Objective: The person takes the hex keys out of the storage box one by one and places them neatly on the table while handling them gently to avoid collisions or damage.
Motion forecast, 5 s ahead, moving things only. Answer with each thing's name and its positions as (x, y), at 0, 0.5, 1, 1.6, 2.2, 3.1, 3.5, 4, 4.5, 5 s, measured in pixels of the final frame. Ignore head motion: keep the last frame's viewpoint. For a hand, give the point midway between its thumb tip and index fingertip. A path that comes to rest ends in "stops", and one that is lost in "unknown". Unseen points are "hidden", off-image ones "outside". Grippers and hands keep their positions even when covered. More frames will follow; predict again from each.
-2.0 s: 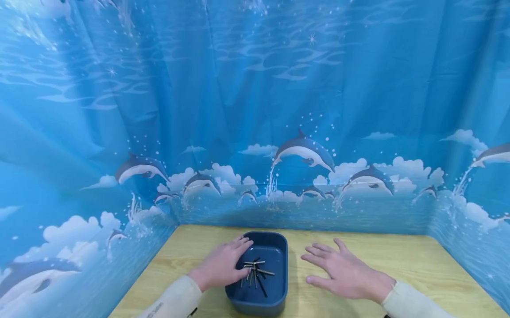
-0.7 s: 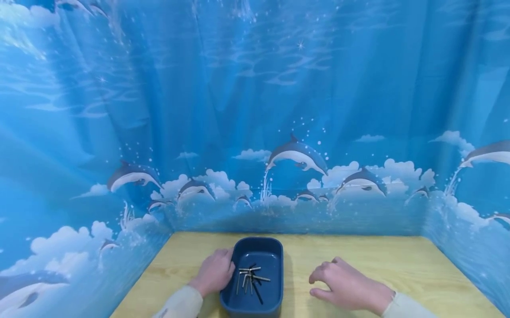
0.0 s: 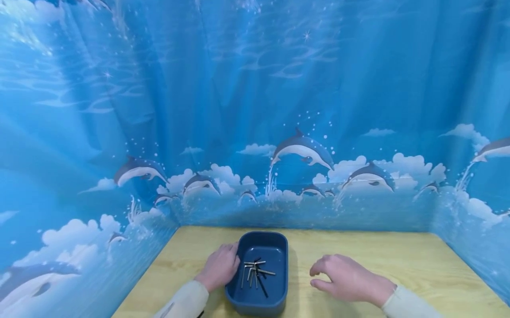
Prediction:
left hand: (237, 250) (239, 250) (242, 254) stops
right hand: (308, 283) (301, 280) (292, 280) (274, 274) (263, 266) (256, 275) (259, 279) (261, 271) (265, 269) (266, 268)

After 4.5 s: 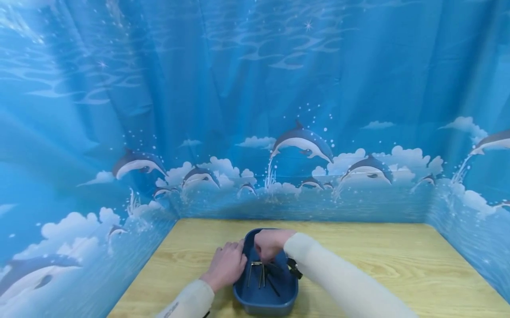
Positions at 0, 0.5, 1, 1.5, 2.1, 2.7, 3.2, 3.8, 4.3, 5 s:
silver hex key: (273, 265) (271, 261) (269, 258) (275, 260) (310, 274) (319, 282) (315, 281) (314, 278) (314, 276) (311, 281)
right hand: (265, 261) (266, 260) (269, 259) (275, 266) (294, 266) (305, 271) (309, 274) (312, 276) (325, 281) (313, 279)

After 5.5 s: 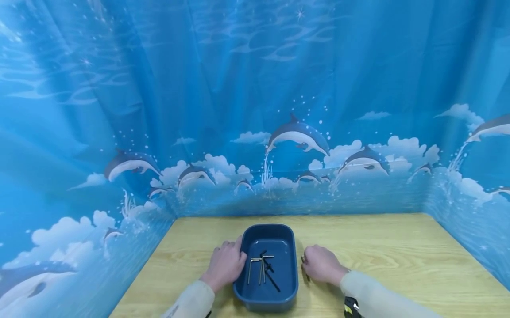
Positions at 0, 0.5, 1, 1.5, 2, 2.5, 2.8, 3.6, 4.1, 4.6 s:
right hand: (307, 268) (305, 266) (303, 265) (304, 265) (302, 254) (287, 244) (271, 249) (256, 256) stops

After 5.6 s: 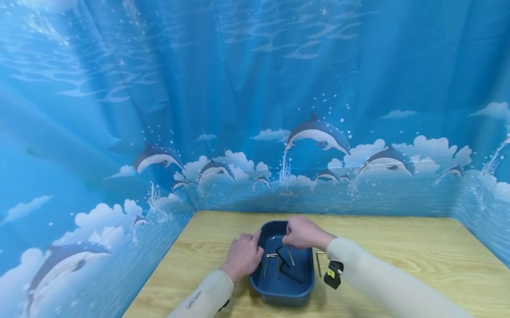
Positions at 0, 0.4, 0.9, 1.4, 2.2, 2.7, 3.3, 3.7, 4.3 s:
silver hex key: (290, 254) (310, 259) (331, 268) (338, 275) (337, 270) (334, 266) stops
right hand: (290, 242) (311, 245) (330, 257) (334, 263) (340, 267) (339, 267) (337, 266) (336, 264) (331, 245)

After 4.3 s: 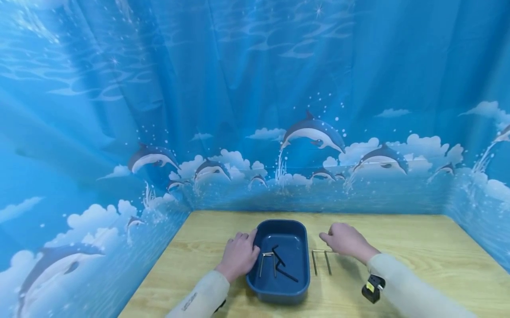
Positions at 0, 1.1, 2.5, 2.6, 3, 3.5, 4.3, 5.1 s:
black hex key: (278, 256) (278, 256) (282, 257) (282, 257) (283, 252) (294, 256) (320, 269) (345, 273)
right hand: (327, 243) (277, 245) unknown

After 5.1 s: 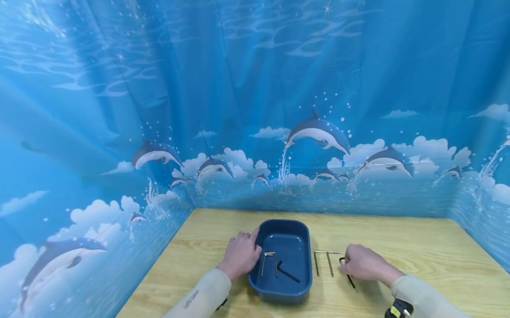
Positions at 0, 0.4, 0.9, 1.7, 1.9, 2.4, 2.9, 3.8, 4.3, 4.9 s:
black hex key: (347, 275) (350, 275) (348, 272) (345, 265) stops
right hand: (345, 273) (349, 273) (351, 275) (351, 273) (350, 272) (350, 271) (350, 270) (313, 254) (287, 257) (280, 263)

